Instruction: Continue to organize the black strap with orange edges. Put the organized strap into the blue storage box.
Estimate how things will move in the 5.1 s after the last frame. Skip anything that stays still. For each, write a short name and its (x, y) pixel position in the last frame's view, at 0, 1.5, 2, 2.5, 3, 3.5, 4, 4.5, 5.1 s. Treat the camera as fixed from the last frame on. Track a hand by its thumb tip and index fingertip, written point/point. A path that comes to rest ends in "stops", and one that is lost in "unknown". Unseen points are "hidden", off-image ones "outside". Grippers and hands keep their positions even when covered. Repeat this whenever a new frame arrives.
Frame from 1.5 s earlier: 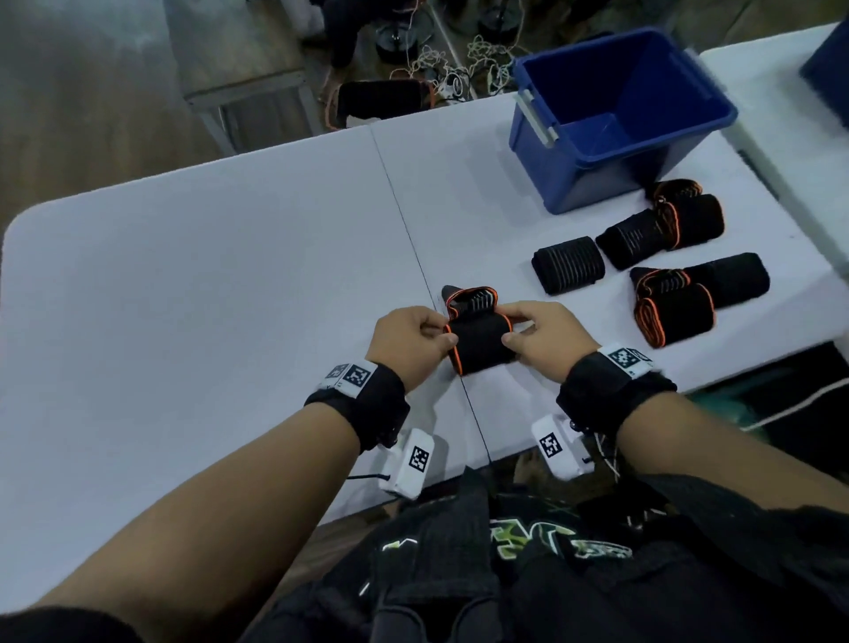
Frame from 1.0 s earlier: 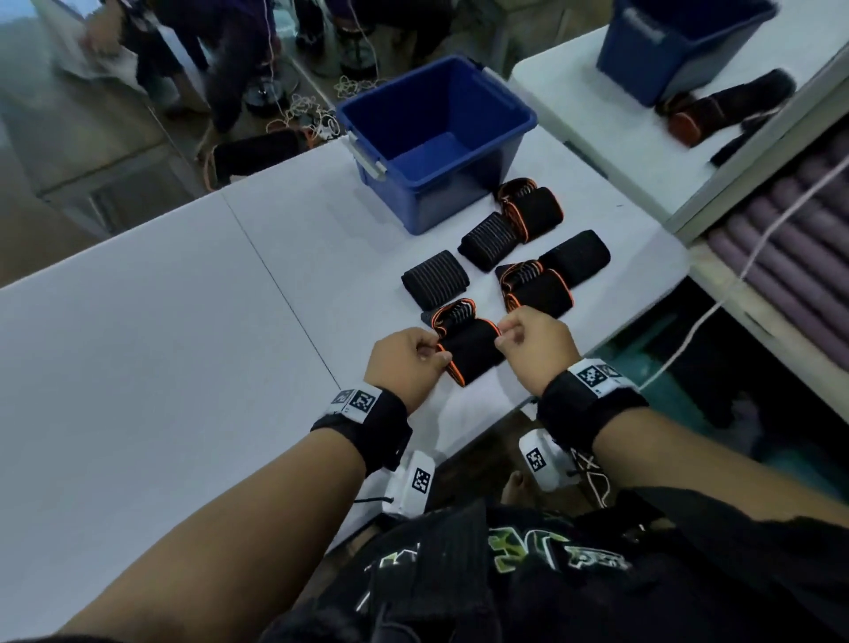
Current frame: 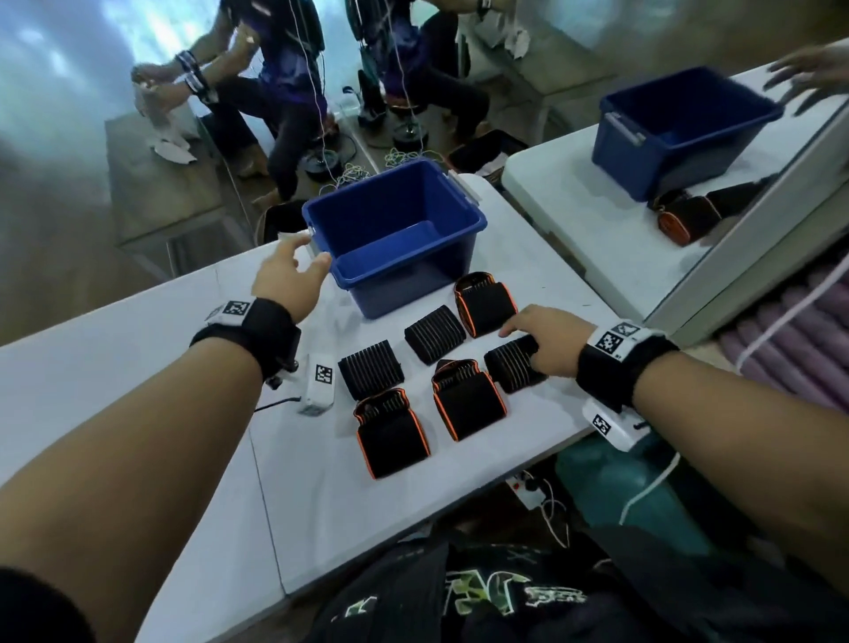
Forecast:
black strap with gray stripes: (515, 363) (369, 256) (375, 293) (375, 295) (363, 286) stops
black strap with gray stripes: (434, 334) (434, 334) (434, 334) (434, 334) (434, 334) (428, 339) (432, 335) (363, 226) (359, 274)
blue storage box: (394, 236) (369, 239) (376, 235) (377, 236) (371, 240) (379, 235) stops
left hand: (329, 249)/(311, 236) (324, 280)/(319, 257) (324, 276)/(319, 251) (323, 277)/(319, 252) (324, 278)/(319, 254) (322, 277)/(319, 256) (320, 277)/(318, 256) (322, 278)/(319, 256) (323, 278)/(312, 250)
right hand: (539, 358)/(503, 338) (383, 257)/(370, 248) (370, 294)/(360, 292) (370, 303)/(363, 288) (361, 251)/(341, 241) (435, 334)/(409, 324) (435, 337)/(417, 317) (370, 229)/(345, 205) (351, 269)/(335, 265)

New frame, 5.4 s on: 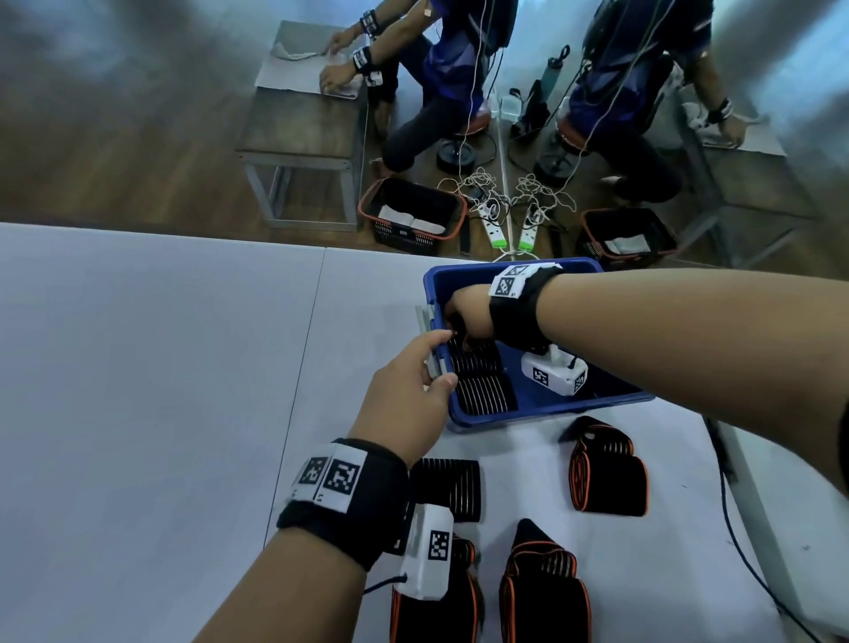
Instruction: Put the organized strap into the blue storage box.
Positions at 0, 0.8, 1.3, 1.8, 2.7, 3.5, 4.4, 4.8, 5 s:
black strap with gray stripes: (446, 488) (446, 488) (443, 487) (481, 484) (513, 326) (476, 356) (441, 380) stops
blue storage box: (531, 342) (534, 343) (543, 343) (542, 345) (538, 348) (535, 343) (501, 365) stops
left hand: (449, 369)/(455, 327) (451, 368)/(453, 329) (449, 369)/(452, 329) (447, 367)/(450, 328) (449, 369)/(453, 332) (452, 368)/(443, 319) (421, 399)/(408, 337) (414, 375)/(401, 321) (412, 381)/(400, 322)
right hand: (464, 345)/(454, 330) (531, 439)/(519, 408) (456, 512)/(451, 464) (502, 511)/(486, 463) (530, 328)/(529, 320) (485, 362)/(488, 335) (670, 510)/(670, 489) (619, 517)/(602, 438) (613, 509)/(599, 446)

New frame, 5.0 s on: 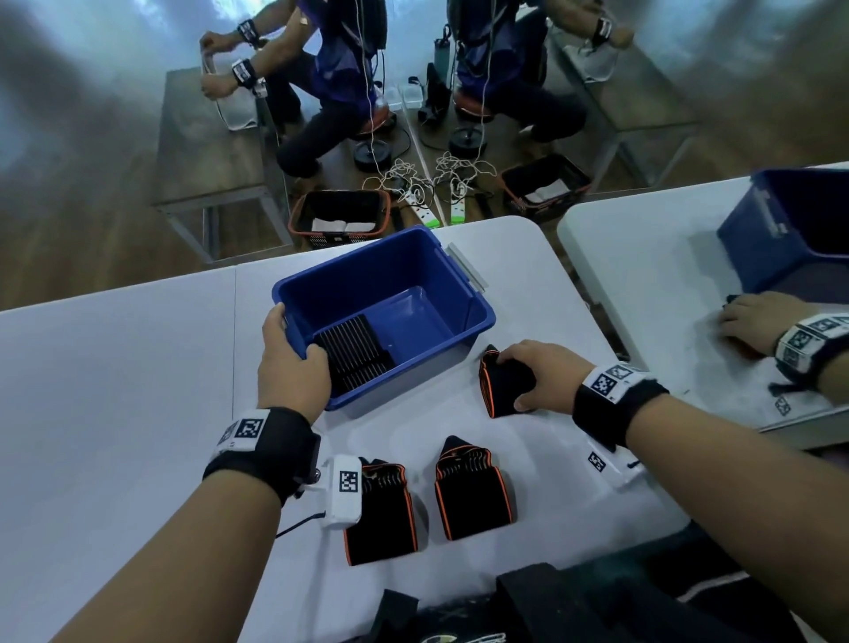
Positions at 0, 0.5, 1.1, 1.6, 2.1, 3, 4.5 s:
black strap with orange edges: (505, 382) (489, 388) (405, 331) (412, 345) (403, 348) stops
black strap with orange edges: (474, 491) (474, 491) (474, 491) (474, 491) (474, 491) (459, 496) (394, 301)
right hand: (518, 406)/(500, 361) (504, 415)/(481, 357) (422, 320)/(400, 313) (423, 336)/(404, 332) (405, 317)/(378, 306) (476, 519)/(440, 467) (399, 308)/(391, 296)

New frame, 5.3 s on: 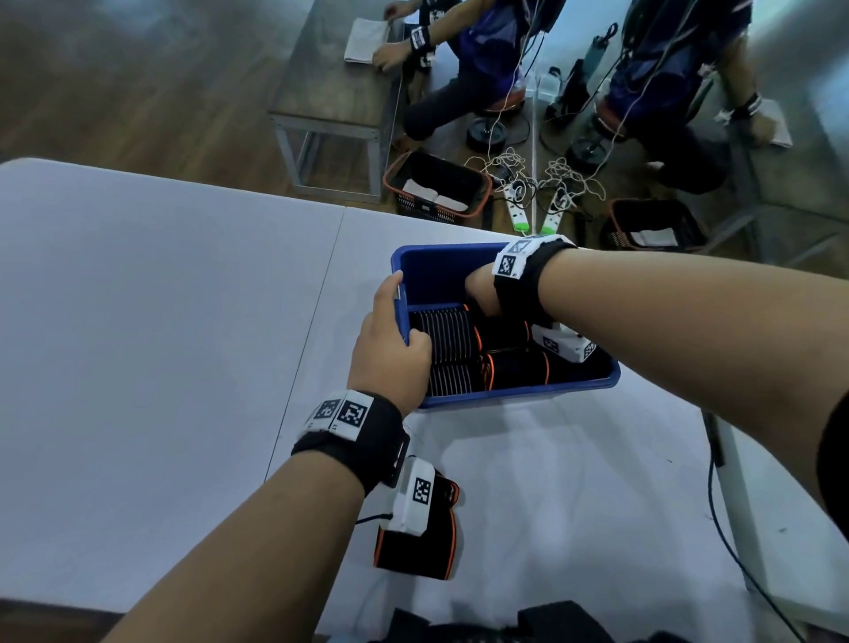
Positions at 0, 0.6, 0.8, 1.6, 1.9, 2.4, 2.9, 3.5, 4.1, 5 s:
black strap with orange edges: (419, 540) (419, 540) (419, 540) (409, 525) (426, 511) (535, 427) (519, 328) (513, 333) (456, 365) (444, 366)
left hand: (415, 332)/(403, 271) (416, 329)/(403, 270) (410, 310)/(408, 268) (410, 319)/(405, 273) (414, 318)/(407, 272) (413, 317)/(405, 271) (411, 317)/(402, 272) (411, 313)/(402, 266) stops
right hand: (489, 324)/(494, 315) (504, 304)/(499, 280) (508, 375)/(508, 364) (410, 553)/(410, 499) (421, 533)/(432, 495) (536, 458)/(525, 409) (532, 335)/(513, 298) (527, 345)/(500, 300) (460, 379)/(447, 337) (519, 323)/(531, 295)

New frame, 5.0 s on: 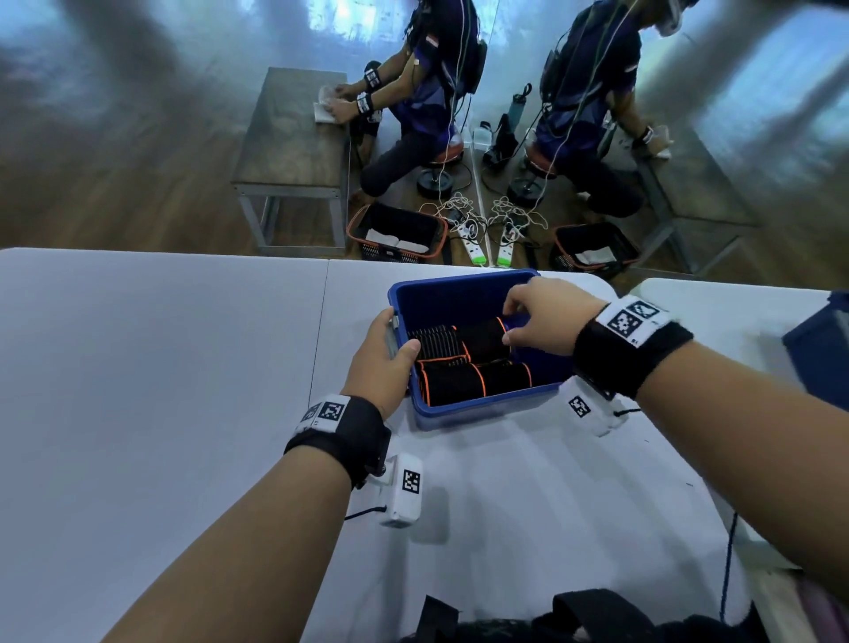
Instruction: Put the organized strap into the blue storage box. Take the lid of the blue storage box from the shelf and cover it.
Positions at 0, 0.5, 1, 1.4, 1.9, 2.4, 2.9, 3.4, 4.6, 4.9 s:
blue storage box: (478, 347) (477, 354) hidden hidden hidden hidden hidden hidden (601, 341) (551, 363)
right hand: (504, 336)/(510, 312) (557, 382)/(569, 353) unknown

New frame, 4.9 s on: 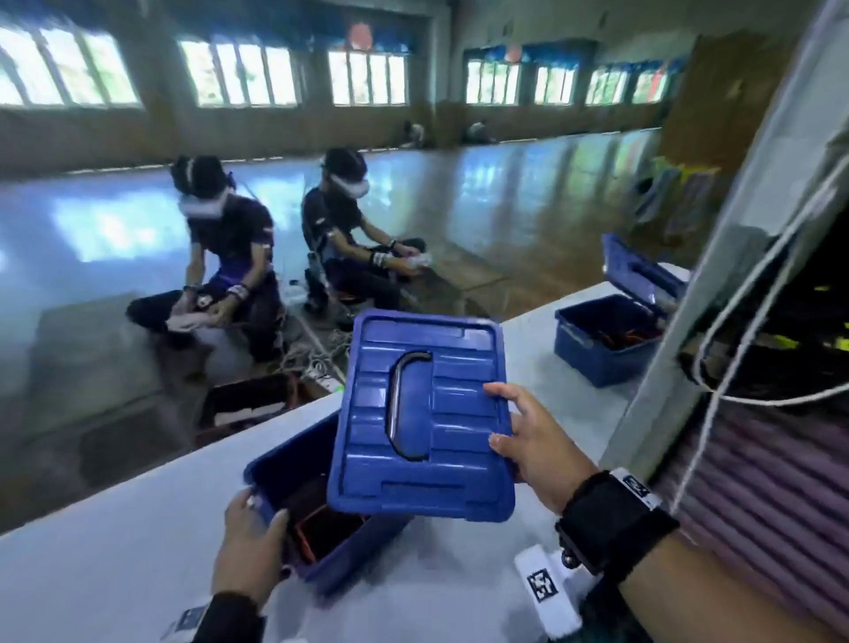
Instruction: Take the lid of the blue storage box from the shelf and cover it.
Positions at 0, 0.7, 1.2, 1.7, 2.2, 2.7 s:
blue storage box: (372, 445) (317, 533) (342, 516) (352, 511) (346, 507) (340, 510)
blue lid with black handle: hidden (374, 472) (361, 488) (344, 493) (336, 486) (332, 490)

